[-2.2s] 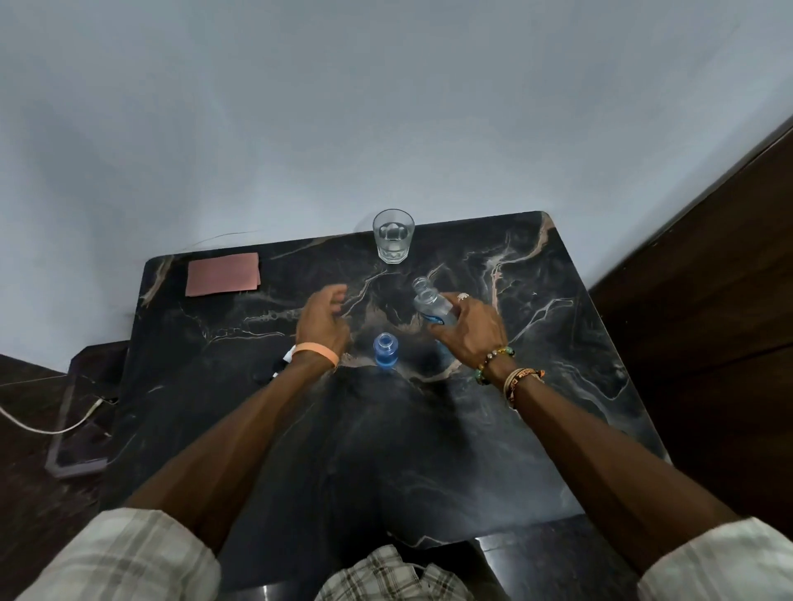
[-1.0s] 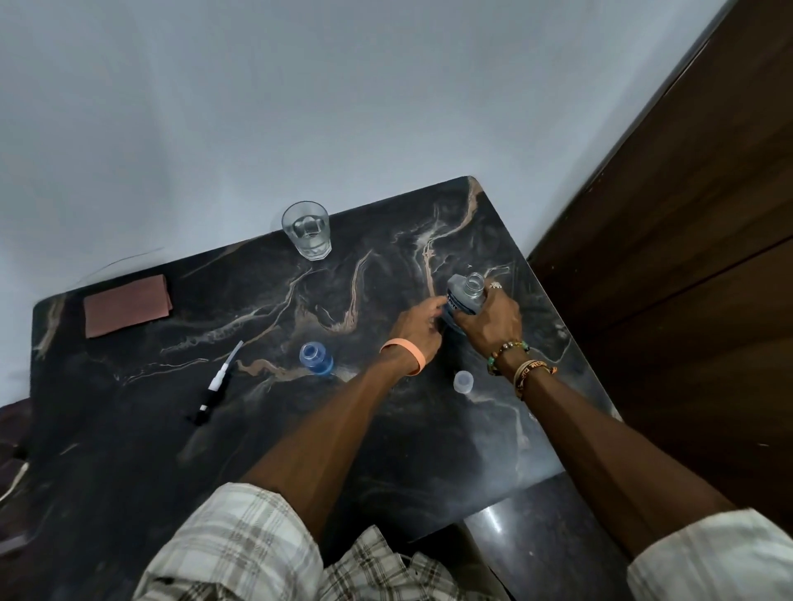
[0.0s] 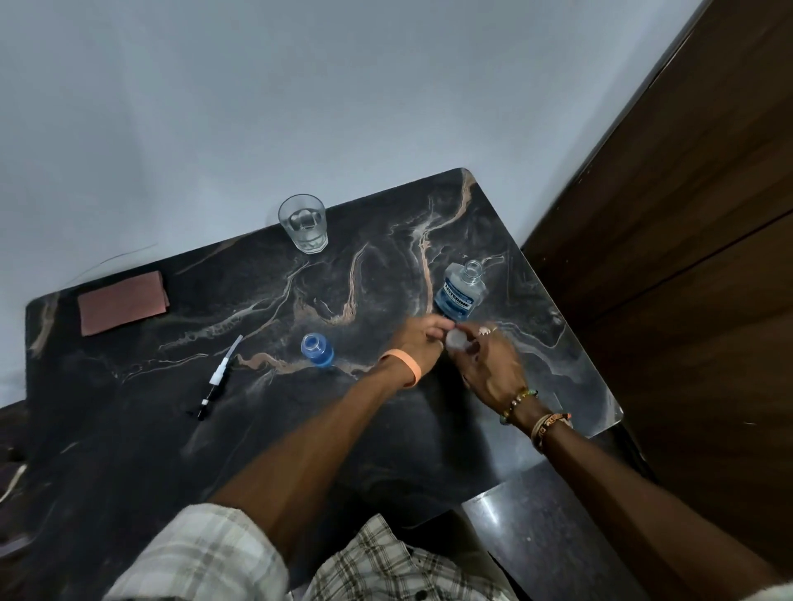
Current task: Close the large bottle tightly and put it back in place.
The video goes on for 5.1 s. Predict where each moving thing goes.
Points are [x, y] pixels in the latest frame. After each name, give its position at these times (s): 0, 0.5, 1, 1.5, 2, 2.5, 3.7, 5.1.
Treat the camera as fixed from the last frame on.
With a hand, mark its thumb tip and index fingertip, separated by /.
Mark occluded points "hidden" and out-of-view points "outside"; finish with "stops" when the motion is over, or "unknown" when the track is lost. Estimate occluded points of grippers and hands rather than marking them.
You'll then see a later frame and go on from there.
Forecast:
translucent white bottle cap: [456, 340] [484, 235] [473, 260] [468, 271] [470, 269] [467, 266] [470, 265] [461, 267]
left hand: [434, 346]/[451, 330] [452, 243]/[477, 223] [448, 273]/[464, 249] [443, 285]/[459, 260] [479, 285]/[461, 241] [479, 271]/[469, 239] [480, 277]/[473, 254] [474, 278]/[469, 256]
right hand: [451, 344]/[451, 331] [488, 245]/[491, 213] [478, 267]/[478, 242] [473, 277]/[472, 251] [458, 300]/[484, 257] [460, 290]/[468, 282] [458, 291]/[465, 288] [451, 294]/[464, 292]

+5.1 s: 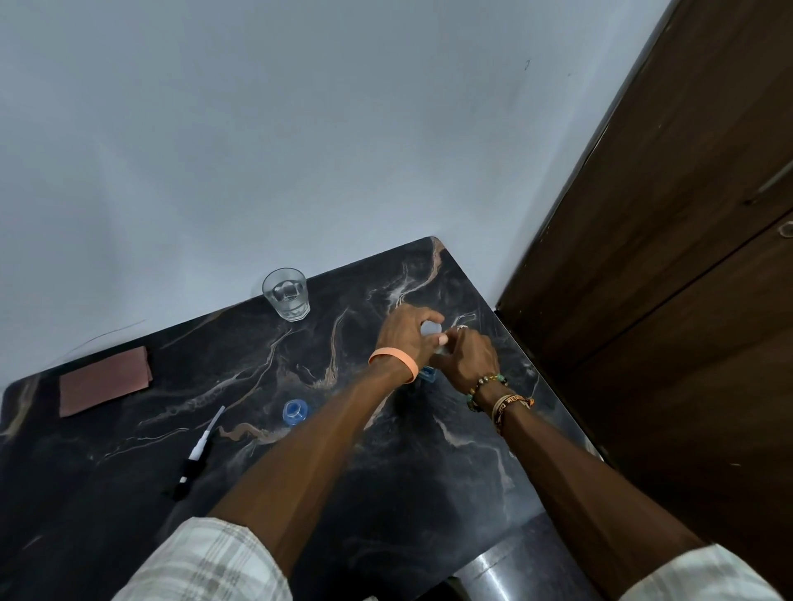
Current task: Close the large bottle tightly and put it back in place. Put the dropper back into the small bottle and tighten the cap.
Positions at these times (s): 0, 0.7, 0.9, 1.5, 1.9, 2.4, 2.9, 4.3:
large mouthwash bottle: [430, 359] [422, 355] [420, 346] [403, 258] [396, 251] stops
translucent white bottle cap: [430, 328] [427, 333] [425, 324] [403, 236] [396, 230] stops
left hand: [444, 337]/[438, 317] [405, 378]/[413, 351] [404, 370]/[413, 339] [400, 285]/[400, 262] [395, 278]/[394, 252] [379, 287]/[379, 261] [270, 301]/[275, 284] [188, 470]/[181, 458]
right hand: [425, 353]/[437, 350] [427, 371]/[430, 342] [422, 362]/[427, 335] [399, 272]/[408, 257] [393, 264]/[399, 250] [401, 274]/[420, 246] [323, 282]/[334, 276] [197, 459]/[182, 455]

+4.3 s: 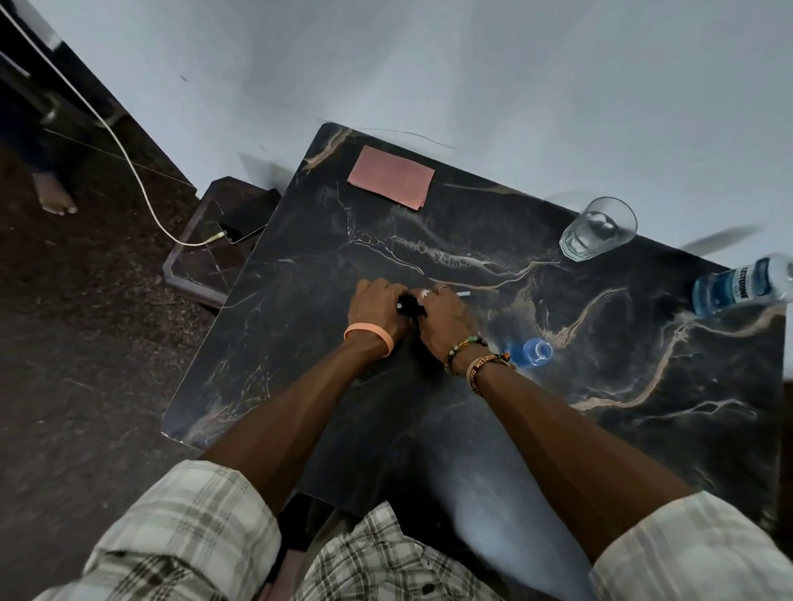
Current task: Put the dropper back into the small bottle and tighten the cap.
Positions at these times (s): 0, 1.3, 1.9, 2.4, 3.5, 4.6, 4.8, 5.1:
black pump dropper with white tube: [419, 302] [700, 236] [639, 290] [606, 304] [570, 332] [567, 347] [561, 345] [559, 347]
left hand: [409, 310]/[406, 294] [704, 260]/[708, 233] [649, 307]/[644, 285] [612, 321]/[611, 302] [562, 350]/[573, 325] [548, 360]/[567, 336] [543, 359]/[561, 338] [542, 363]/[564, 346]
right hand: [424, 310]/[412, 294] [693, 254]/[702, 231] [622, 308]/[628, 291] [588, 322]/[599, 301] [557, 348]/[568, 333] [550, 357]/[558, 346] [547, 355]/[555, 348] [544, 356]/[550, 354]

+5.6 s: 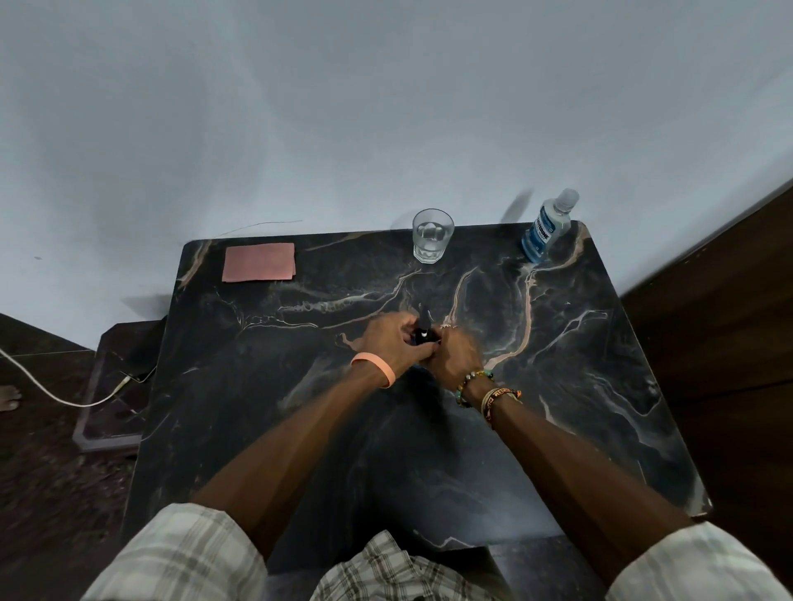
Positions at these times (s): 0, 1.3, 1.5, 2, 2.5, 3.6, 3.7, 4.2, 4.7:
left hand: [435, 351]/[424, 330] [438, 347]/[429, 322] [434, 344]/[430, 332] [430, 346]/[428, 327] [435, 348]/[431, 316] [436, 345]/[426, 304] [439, 344]/[421, 300] [433, 348]/[431, 316] [434, 351]/[430, 323]

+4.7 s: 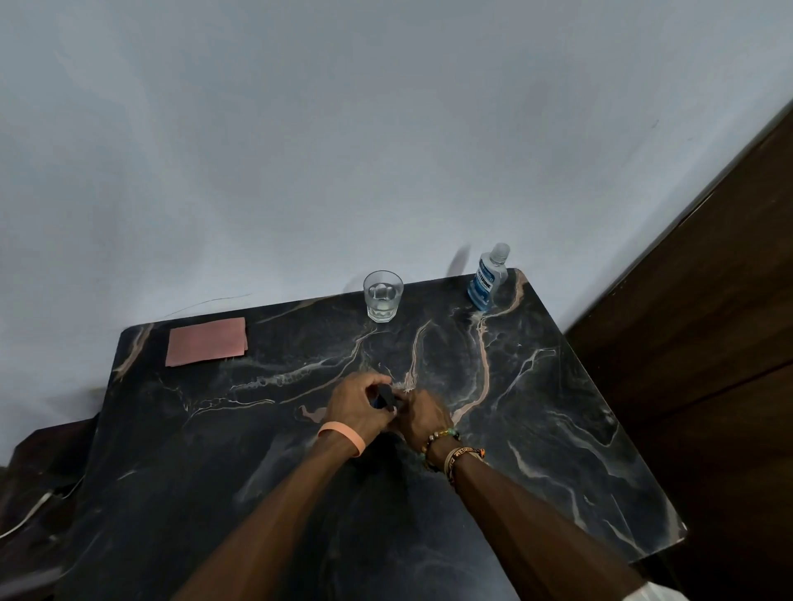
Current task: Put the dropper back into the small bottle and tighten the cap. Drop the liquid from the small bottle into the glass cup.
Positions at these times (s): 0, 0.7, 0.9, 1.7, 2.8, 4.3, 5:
left hand: [398, 411]/[390, 383] [390, 412]/[393, 382] [397, 409]/[391, 391] [397, 407]/[392, 379] [397, 410]/[385, 373] [349, 425]/[361, 396] [375, 333]/[353, 308]
right hand: [381, 416]/[384, 398] [382, 418]/[386, 404] [382, 414]/[384, 404] [383, 416]/[388, 407] [382, 415]/[385, 407] [378, 437]/[386, 387] [398, 329]/[430, 296]

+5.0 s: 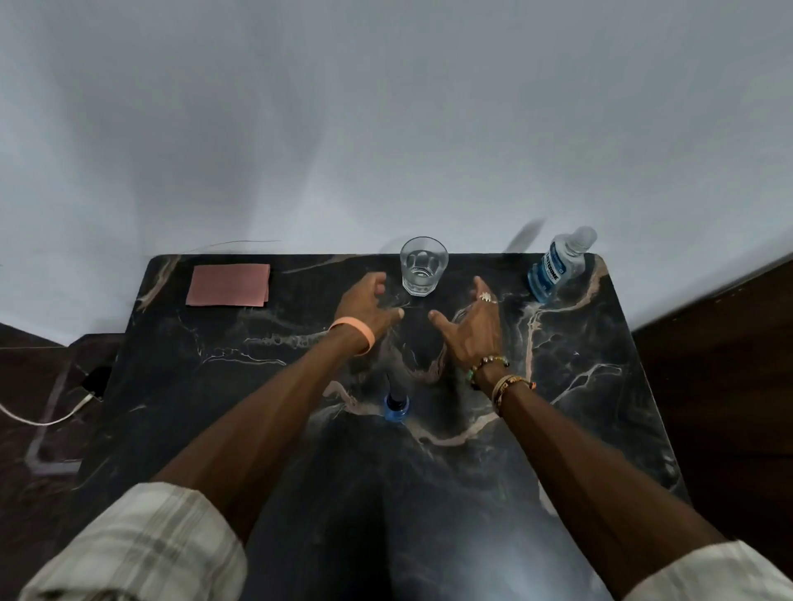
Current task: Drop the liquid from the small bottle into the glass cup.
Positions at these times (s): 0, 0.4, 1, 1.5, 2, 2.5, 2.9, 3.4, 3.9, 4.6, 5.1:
black pump dropper with white tube: [396, 398] [396, 398] [396, 398] [396, 398] [396, 398] [396, 398] [396, 398] [399, 397] [376, 438] [325, 485] [333, 471]
small blue bottle: [395, 410] [395, 410] [395, 410] [395, 410] [395, 410] [395, 410] [395, 410] [395, 418] [376, 470] [350, 511] [355, 495]
clear glass cup: [423, 266] [423, 263] [398, 261] [313, 334] [303, 437] [308, 446] [314, 439] [312, 444] [311, 444] [307, 451] [311, 451]
left hand: [403, 314]/[383, 279] [425, 293]/[411, 256] [404, 290]/[374, 241] [333, 365]/[297, 312] [323, 468]/[287, 401] [328, 478]/[283, 407] [331, 486]/[289, 411] [331, 493]/[300, 427] [331, 490]/[294, 422] [334, 475]/[301, 431] [339, 472]/[312, 416]
right hand: [430, 314]/[477, 280] [412, 283]/[451, 245] [385, 285]/[419, 242] [303, 374]/[328, 312] [295, 477]/[317, 408] [307, 477]/[317, 412] [361, 431]/[426, 385] [383, 417]/[396, 407] [355, 480]/[366, 451] [322, 522]/[324, 437] [336, 506]/[326, 425]

